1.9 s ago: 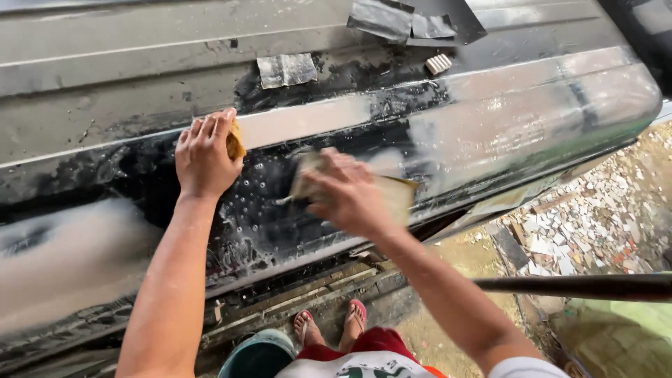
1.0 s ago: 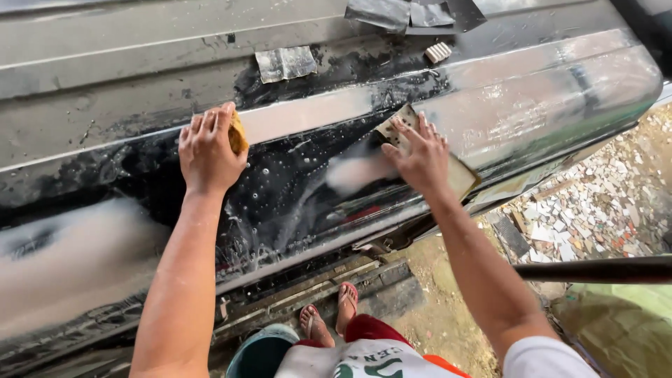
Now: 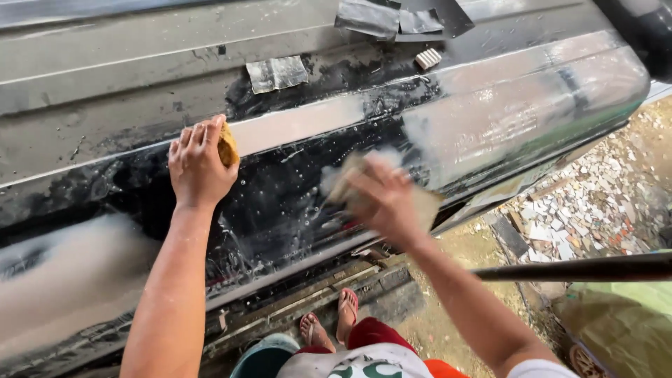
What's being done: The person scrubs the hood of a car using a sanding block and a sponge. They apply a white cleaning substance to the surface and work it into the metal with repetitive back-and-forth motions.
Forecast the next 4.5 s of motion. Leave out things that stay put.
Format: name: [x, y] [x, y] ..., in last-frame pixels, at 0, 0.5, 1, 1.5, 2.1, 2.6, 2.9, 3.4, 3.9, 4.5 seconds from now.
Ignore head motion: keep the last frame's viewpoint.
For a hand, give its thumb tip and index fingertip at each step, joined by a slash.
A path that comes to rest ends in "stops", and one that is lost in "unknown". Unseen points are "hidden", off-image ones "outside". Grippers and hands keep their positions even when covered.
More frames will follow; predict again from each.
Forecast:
yellow sponge: [227, 146] [228, 138] [226, 138] [226, 144] [226, 146] [221, 142] [214, 131] [212, 138] [171, 126] [121, 137]
flat sanding block with yellow sandpaper: [384, 195] [436, 160] [374, 210] [369, 214] [386, 187] [330, 188] [352, 176] [306, 195] [303, 132] [243, 127]
left hand: [230, 156]/[219, 114] [232, 155]/[220, 113] [232, 152]/[219, 111] [230, 148]/[220, 111] [231, 154]/[220, 115] [229, 149]/[214, 111] [229, 139]/[209, 112] [229, 141]/[207, 114] [182, 120]/[171, 115] [141, 124]/[126, 123]
right hand: [351, 207]/[349, 173] [384, 170]/[397, 140] [352, 206]/[354, 182] [337, 220]/[344, 192] [349, 183]/[345, 152] [292, 200]/[291, 163] [314, 190]/[315, 154] [278, 226]/[258, 189] [265, 161]/[250, 126] [221, 172]/[194, 145]

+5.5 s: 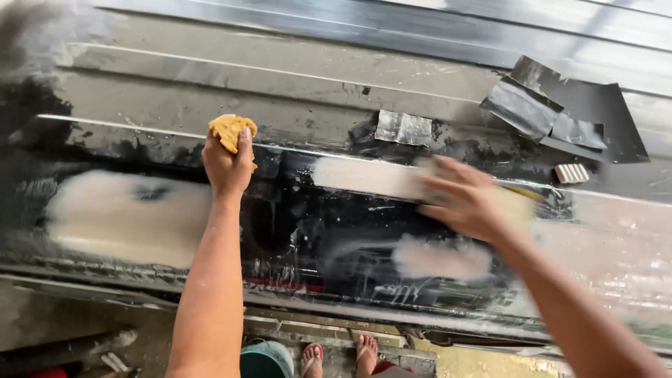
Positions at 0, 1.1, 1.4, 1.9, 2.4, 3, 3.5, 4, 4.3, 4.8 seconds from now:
flat sanding block with yellow sandpaper: [478, 197] [538, 224] [332, 171] [346, 176] [426, 195] [437, 199] [523, 210] [534, 220] [338, 179] [407, 189]
right hand: [425, 208]/[420, 180] [474, 217]/[479, 184] [294, 198]/[284, 166] [310, 197]/[305, 167] [377, 201]/[376, 172] [386, 204]/[384, 175] [460, 212]/[465, 181] [457, 213]/[462, 185] [304, 200]/[297, 168] [364, 202]/[361, 168]

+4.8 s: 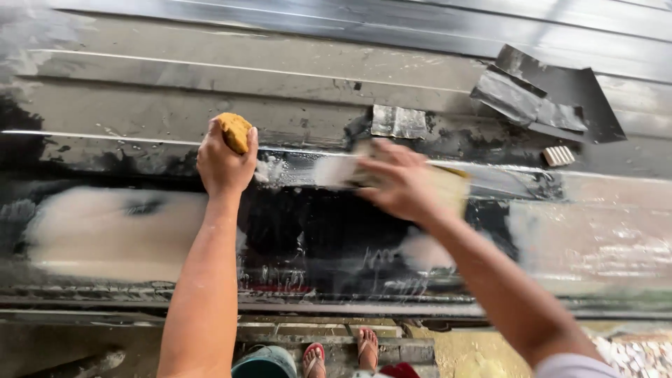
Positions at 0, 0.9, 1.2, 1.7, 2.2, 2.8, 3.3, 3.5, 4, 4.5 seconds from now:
yellow sponge: [234, 132] [230, 138] [230, 133] [234, 131] [228, 128] [234, 128] [238, 129] [238, 128] [285, 133] [443, 168]
flat sanding block with yellow sandpaper: [410, 181] [438, 183] [377, 167] [436, 177] [504, 180] [509, 188] [519, 189] [392, 175] [496, 191] [484, 188]
left hand: [253, 129]/[225, 123] [251, 132]/[224, 124] [250, 129]/[221, 123] [255, 130]/[225, 122] [253, 129]/[223, 121] [253, 125]/[226, 118] [259, 131]/[227, 121] [256, 127]/[227, 102] [294, 134]/[293, 116] [432, 175]/[429, 173]
right hand: [368, 196]/[362, 163] [390, 206]/[380, 181] [338, 197]/[325, 171] [387, 199]/[382, 176] [456, 204]/[453, 180] [466, 209]/[459, 182] [468, 210]/[459, 183] [354, 199]/[341, 174] [448, 197]/[442, 171] [432, 194]/[427, 169]

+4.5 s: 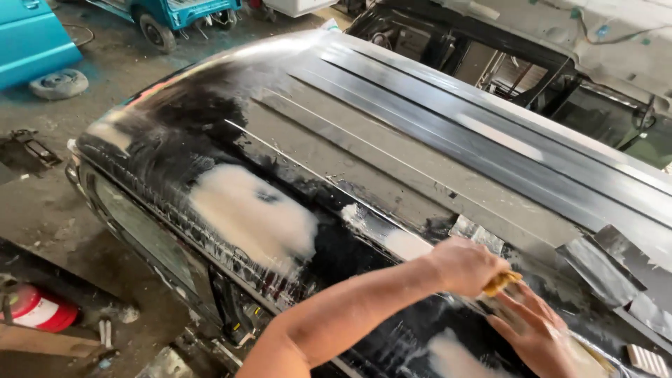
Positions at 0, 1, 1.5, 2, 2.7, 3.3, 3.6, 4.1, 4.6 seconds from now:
yellow sponge: [501, 281] [335, 185] [339, 187] [336, 186] [339, 182] stops
flat sanding block with yellow sandpaper: [541, 334] [516, 322] [451, 276] [415, 250] [510, 321] [546, 357] [430, 265] [484, 295] [556, 347]
left hand: [488, 283]/[486, 281] [343, 196]/[337, 174] [344, 200]/[339, 177] [344, 199]/[339, 174] [347, 199]/[344, 171] [348, 196]/[345, 169] [346, 197]/[341, 167] [350, 196]/[345, 165] [350, 198]/[349, 167]
right hand: [483, 311]/[487, 288] [454, 304]/[455, 277] [404, 269]/[406, 245] [379, 251]/[384, 226] [456, 301]/[462, 275] [478, 321]/[492, 296] [387, 260]/[392, 236] [436, 277]/[443, 254] [488, 316]/[497, 291]

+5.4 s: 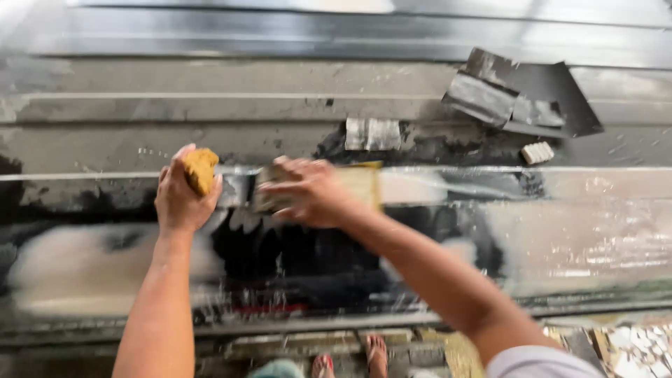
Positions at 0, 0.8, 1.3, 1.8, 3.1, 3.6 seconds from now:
flat sanding block with yellow sandpaper: [318, 191] [442, 193] [361, 208] [444, 184] [418, 223] [483, 206]
right hand: [286, 219]/[272, 191] [385, 192]/[386, 168] [318, 217]/[317, 190] [372, 175]/[379, 155] [366, 212]/[371, 184] [405, 189]/[403, 171]

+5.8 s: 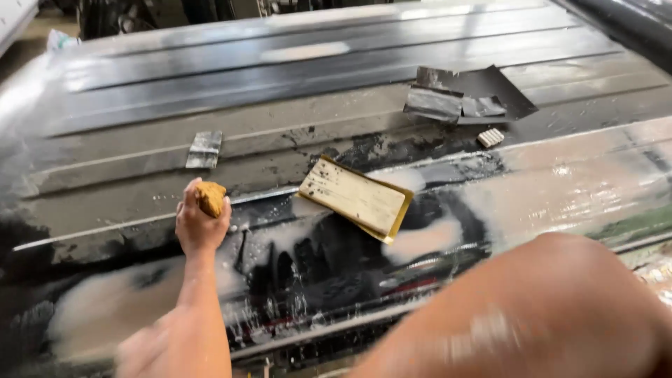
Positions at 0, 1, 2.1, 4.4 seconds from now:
flat sanding block with yellow sandpaper: [355, 198] [436, 174] [317, 225] [321, 191]
left hand: [227, 198]/[199, 179] [228, 204]/[200, 184] [211, 202]/[182, 190] [225, 205]/[201, 189]
right hand: [214, 376]/[206, 357] [416, 196]/[409, 167] outside [312, 219]/[295, 198]

